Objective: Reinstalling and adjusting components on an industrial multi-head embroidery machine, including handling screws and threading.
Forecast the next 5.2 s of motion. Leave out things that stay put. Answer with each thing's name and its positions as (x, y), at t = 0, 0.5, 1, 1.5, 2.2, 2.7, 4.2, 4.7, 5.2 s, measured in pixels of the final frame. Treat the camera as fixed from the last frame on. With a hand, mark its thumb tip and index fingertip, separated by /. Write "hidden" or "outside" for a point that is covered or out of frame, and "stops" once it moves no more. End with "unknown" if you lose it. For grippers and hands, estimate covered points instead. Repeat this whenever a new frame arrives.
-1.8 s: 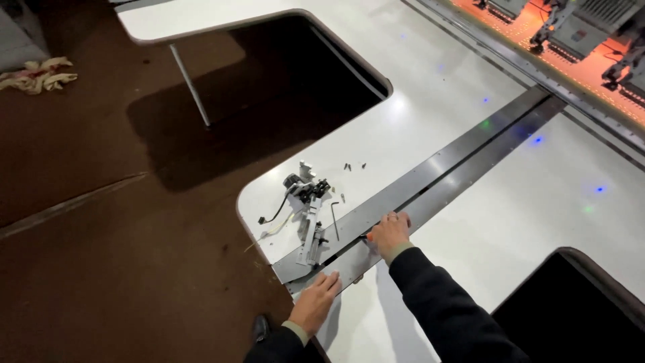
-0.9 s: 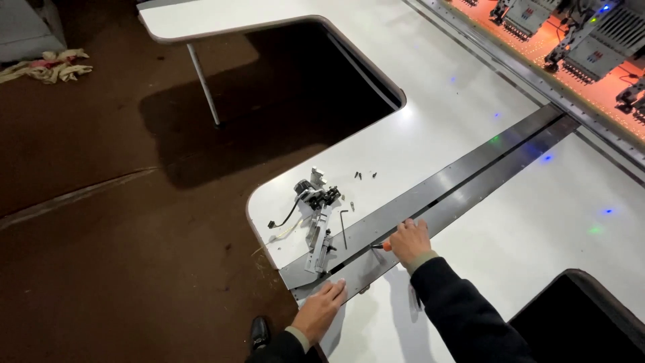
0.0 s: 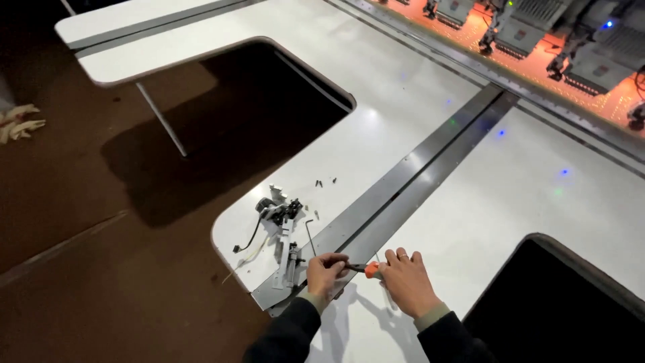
orange-handled needle-nose pliers: (371, 269) (408, 268) (397, 247) (397, 247) hidden hidden hidden hidden hidden
left hand: (343, 263)/(348, 258) (324, 233)/(334, 227) (366, 219)/(357, 189) (413, 257)/(395, 218) outside unknown
right hand: (383, 281)/(384, 272) (403, 277)/(419, 276) (388, 238)/(407, 222) (419, 254)/(446, 240) outside unknown

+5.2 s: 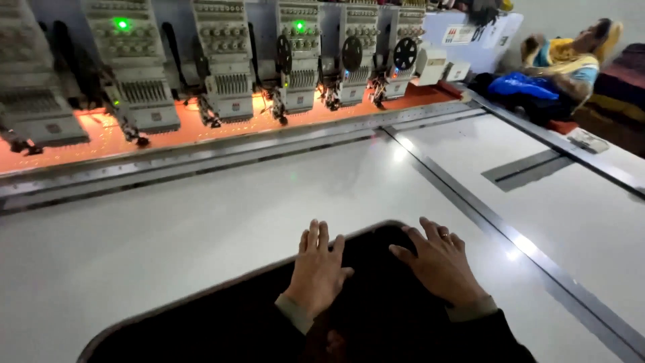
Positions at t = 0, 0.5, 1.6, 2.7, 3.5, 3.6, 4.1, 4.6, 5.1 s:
left hand: (351, 270)/(340, 236) (368, 172)/(360, 153) (396, 95)/(399, 96) (398, 102)/(398, 104) (390, 95)/(393, 97) (389, 96)/(392, 99) (385, 104)/(389, 103) stops
right hand: (394, 248)/(403, 228) (396, 153)/(403, 141) (393, 108)/(391, 104) (401, 92)/(403, 91) (397, 94)/(396, 94) stops

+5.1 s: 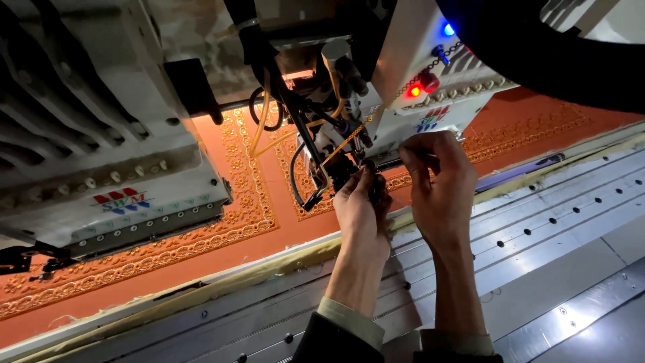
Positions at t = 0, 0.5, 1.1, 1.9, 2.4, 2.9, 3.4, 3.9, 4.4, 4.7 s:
thin embroidery thread: (386, 157) (386, 159) (385, 161) (381, 165) (381, 162) (388, 187) (386, 186) (384, 183) (369, 172) (371, 175)
left hand: (369, 169)/(378, 169) (372, 169)/(379, 171) (372, 169)/(379, 171) (367, 173)/(380, 177) (385, 179)/(382, 183) (361, 197)/(367, 197) (354, 210)/(365, 173) (358, 216)/(362, 176) (362, 212)/(362, 177) (365, 207)/(362, 176)
right hand: (408, 146)/(406, 146) (405, 143)/(403, 149) (389, 150)/(396, 162) (391, 152)/(391, 156) (388, 154)/(389, 155) (426, 182)/(409, 187) (408, 192)/(392, 181) (395, 186)/(388, 175) (381, 185)/(368, 168) (379, 181)/(368, 169)

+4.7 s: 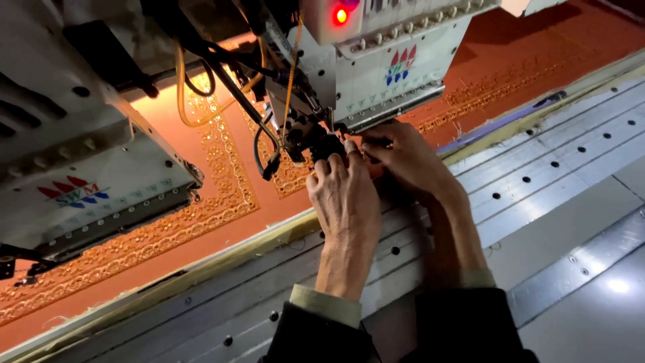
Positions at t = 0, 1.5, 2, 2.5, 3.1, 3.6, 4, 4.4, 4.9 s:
thin embroidery thread: (357, 141) hidden hidden hidden (336, 149) stops

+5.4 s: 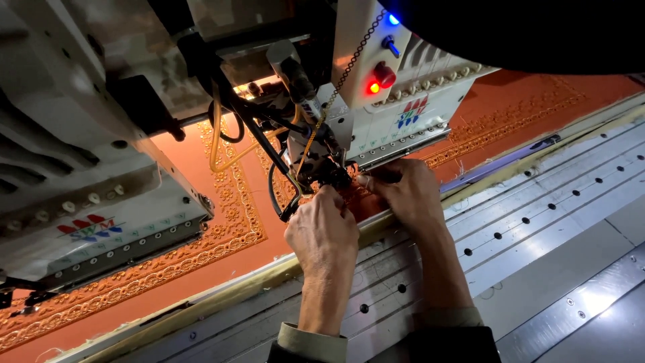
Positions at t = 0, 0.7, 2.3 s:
left hand: (342, 214)/(340, 209) (346, 196)/(341, 187) (226, 265)/(222, 258)
right hand: (351, 178)/(363, 175) (360, 179)/(366, 172) (341, 186)/(353, 187)

